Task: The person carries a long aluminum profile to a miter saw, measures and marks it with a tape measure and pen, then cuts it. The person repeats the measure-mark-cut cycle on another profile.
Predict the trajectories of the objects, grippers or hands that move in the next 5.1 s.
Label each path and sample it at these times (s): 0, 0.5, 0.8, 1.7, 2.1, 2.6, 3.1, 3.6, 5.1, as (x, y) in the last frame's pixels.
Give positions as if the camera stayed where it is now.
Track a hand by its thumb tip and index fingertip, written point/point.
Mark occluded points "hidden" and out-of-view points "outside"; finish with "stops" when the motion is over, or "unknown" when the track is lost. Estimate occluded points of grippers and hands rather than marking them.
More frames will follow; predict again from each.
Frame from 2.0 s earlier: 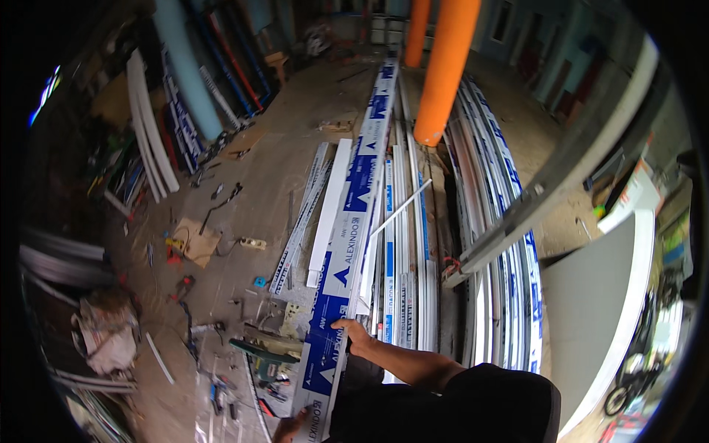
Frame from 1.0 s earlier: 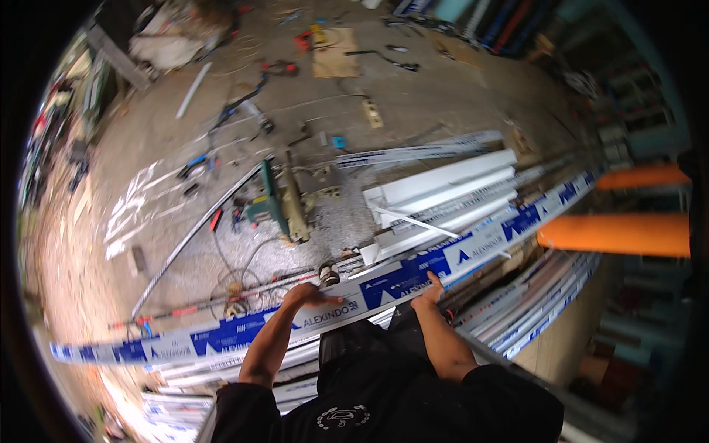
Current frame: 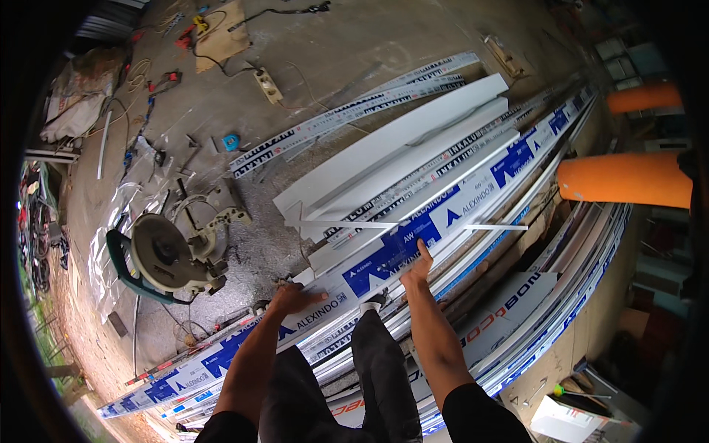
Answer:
long aluminum profile with blue-white ALEXINDO film: (382, 262) (382, 231) (372, 226) (470, 66) stops
left hand: (325, 298)/(306, 292) (321, 266)/(307, 266) (318, 256)/(304, 256) (270, 354)/(263, 349) (235, 375)/(236, 371) (220, 427)/(224, 424) (200, 409)/(203, 407) (67, 348)/(70, 344) (71, 291)/(73, 291)
right hand: (420, 240)/(414, 233) (405, 212)/(401, 212) (393, 216)/(391, 220) (368, 287)/(369, 286) (343, 268)/(348, 264) (182, 295)/(186, 279) (213, 306)/(222, 305) (83, 291)/(90, 284) (99, 298)/(102, 301)

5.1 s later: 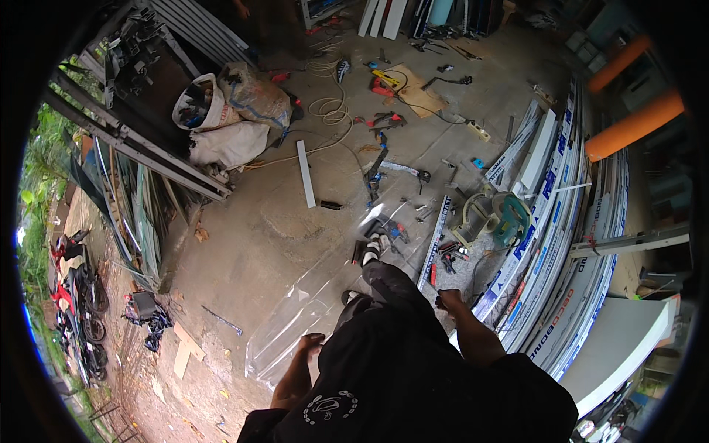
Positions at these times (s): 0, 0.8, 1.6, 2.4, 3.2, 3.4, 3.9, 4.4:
left hand: (322, 334)/(322, 334) (314, 263)/(314, 264) (288, 102)/(289, 106) (294, 101)/(294, 102) (290, 63)/(288, 69) (290, 42)/(290, 46) (313, 15)/(312, 18) outside
right hand: (437, 290)/(437, 293) (423, 213)/(422, 218) (387, 129)/(387, 132) (362, 113)/(362, 123) (361, 70)/(360, 74) (361, 41)/(361, 45) (362, 53)/(365, 59) (375, 18)/(373, 23)

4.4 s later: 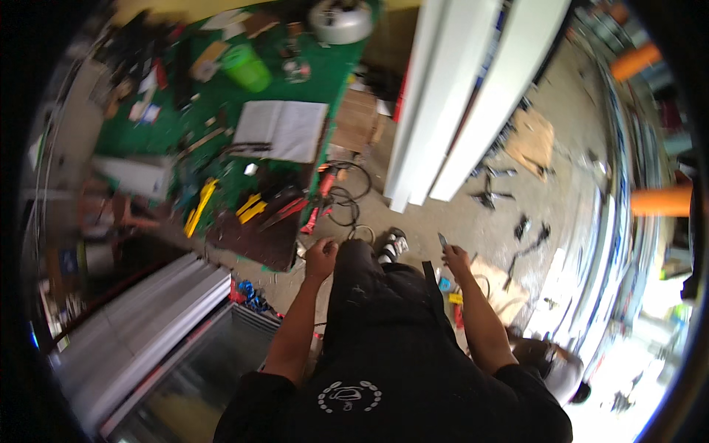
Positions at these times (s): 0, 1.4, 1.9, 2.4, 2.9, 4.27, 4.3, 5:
left hand: (336, 247)/(333, 242) (353, 264)/(353, 253) (357, 274)/(356, 262) (331, 172)/(320, 156) (309, 155)/(293, 127) (312, 159)/(302, 131) (312, 159)/(304, 131) (312, 159)/(309, 130)
right hand: (445, 248)/(442, 251) (432, 270)/(435, 271) (422, 273)/(433, 270) (433, 268)/(438, 268) (400, 244)/(409, 240) (394, 247)/(403, 245) (395, 247)/(404, 245) (393, 256)/(402, 255)

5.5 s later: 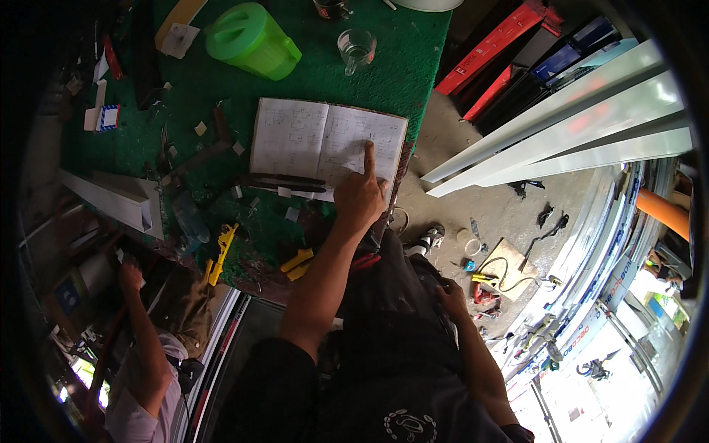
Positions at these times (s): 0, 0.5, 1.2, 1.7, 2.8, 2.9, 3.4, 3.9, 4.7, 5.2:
left hand: (386, 185)/(365, 142) (383, 184)/(370, 144) (382, 185)/(369, 142) (382, 185)/(367, 142) (378, 176)/(365, 132) (379, 176)/(366, 132) (382, 177)/(368, 133) (384, 174)/(370, 134) (381, 173)/(367, 127) (382, 170)/(369, 126)
right hand: (436, 287)/(441, 279) (433, 292)/(439, 286) (421, 300)/(424, 291) (419, 313)/(418, 314) (420, 295)/(425, 299) (420, 292)/(424, 296) (423, 290)/(421, 288) (421, 287)/(420, 286) (420, 284)/(419, 283) (439, 277)/(443, 278)

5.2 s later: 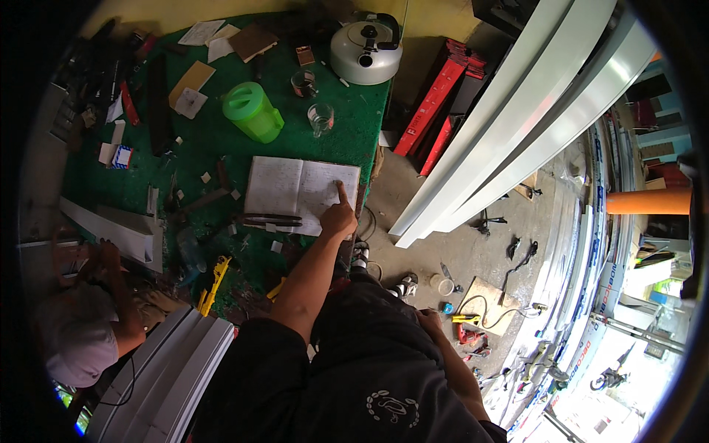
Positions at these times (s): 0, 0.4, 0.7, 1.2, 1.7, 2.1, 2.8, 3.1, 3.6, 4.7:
blue and pink tape measure: (446, 308) (446, 308) (446, 308) (446, 308) (446, 308) (446, 308) (446, 308) (446, 308) (452, 309) (545, 286)
left hand: (347, 215)/(334, 180) (350, 218)/(336, 186) (349, 216)/(334, 184) (322, 200)/(314, 177) (348, 209)/(351, 181) (458, 246)/(462, 236) (481, 281)/(486, 279) (492, 285)/(496, 283) (486, 283)/(489, 281) (546, 288)/(542, 291)
right hand: (413, 310)/(417, 312) (408, 312)/(412, 312) (408, 313)/(412, 313) (405, 311)/(407, 313) (425, 308)/(421, 309) (417, 347)/(412, 347) (433, 302)/(426, 307) (442, 292)/(434, 302) (455, 303)/(443, 303) (539, 364)/(538, 359)

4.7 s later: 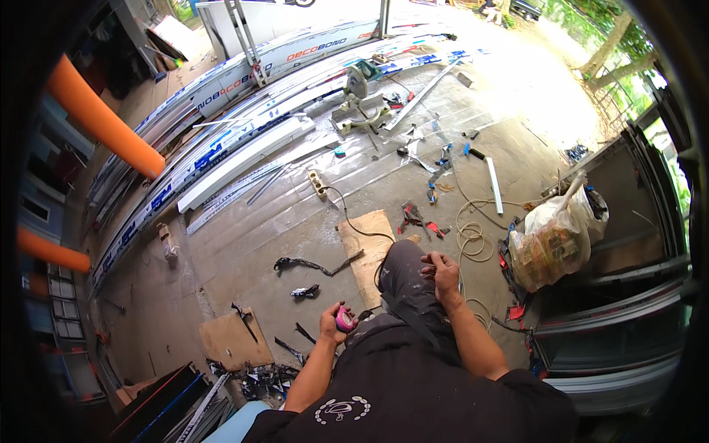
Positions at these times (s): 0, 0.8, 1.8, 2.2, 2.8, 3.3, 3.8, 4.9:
long aluminum profile with blue-white ALEXINDO film: (260, 124) (260, 124) (260, 124) (260, 124) (260, 124) (316, 102) (313, 102) (285, 93)
blue and pink tape measure: (345, 321) (352, 165) (375, 125) (378, 126) (374, 122) (377, 113) (371, 113) hidden
left hand: (338, 305)/(343, 301) (339, 159)/(347, 162) (290, 141)/(284, 149) (325, 141)/(322, 142) (314, 134)/(307, 130) (288, 108)/(292, 113) (289, 107)/(291, 111) (277, 93)/(271, 93)
right hand: (434, 253)/(426, 257) (347, 166)/(344, 162) (378, 125)/(377, 132) (378, 125)/(377, 134) (370, 125)/(372, 130) (372, 115)/(377, 116) (365, 119)/(370, 117) (374, 115)/(376, 113)

